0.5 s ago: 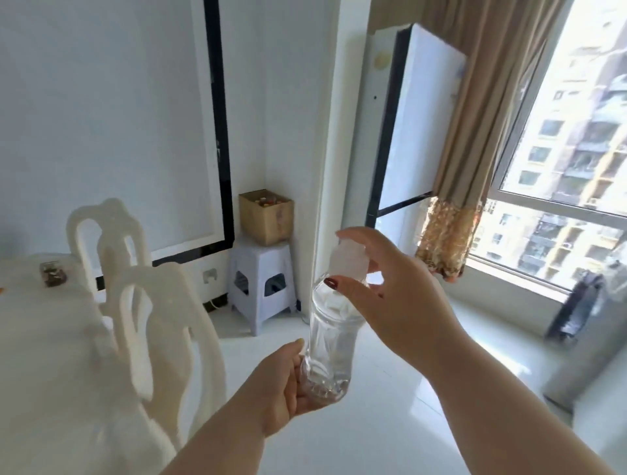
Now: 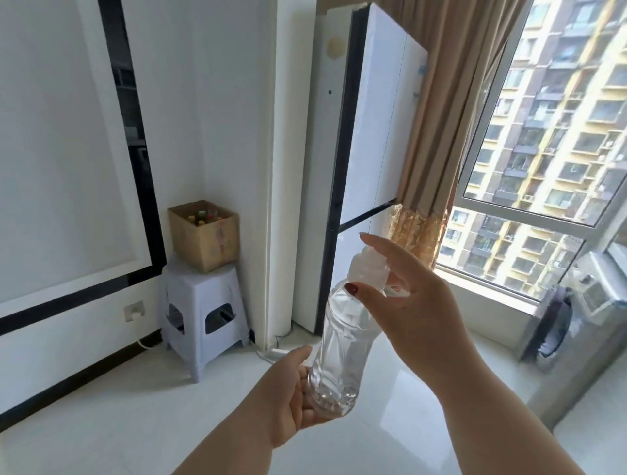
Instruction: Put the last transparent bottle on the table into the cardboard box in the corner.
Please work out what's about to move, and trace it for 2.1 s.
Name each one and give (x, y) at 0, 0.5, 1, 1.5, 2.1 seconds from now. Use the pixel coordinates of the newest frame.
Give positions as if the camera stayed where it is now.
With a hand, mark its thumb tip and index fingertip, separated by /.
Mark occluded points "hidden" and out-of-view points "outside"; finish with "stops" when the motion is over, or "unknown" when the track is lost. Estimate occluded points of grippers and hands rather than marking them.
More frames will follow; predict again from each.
clear plastic bottle: (348, 336) (296, 230) (248, 191) (210, 176) (204, 194)
left hand: (311, 351)/(334, 380) (282, 246)/(291, 262) (242, 205)/(249, 213) (201, 186)/(211, 194) (194, 195)/(195, 208)
right hand: (346, 287)/(362, 229) (294, 194)/(297, 174) (244, 166)/(244, 154) (208, 157)/(209, 149) (201, 188)/(202, 184)

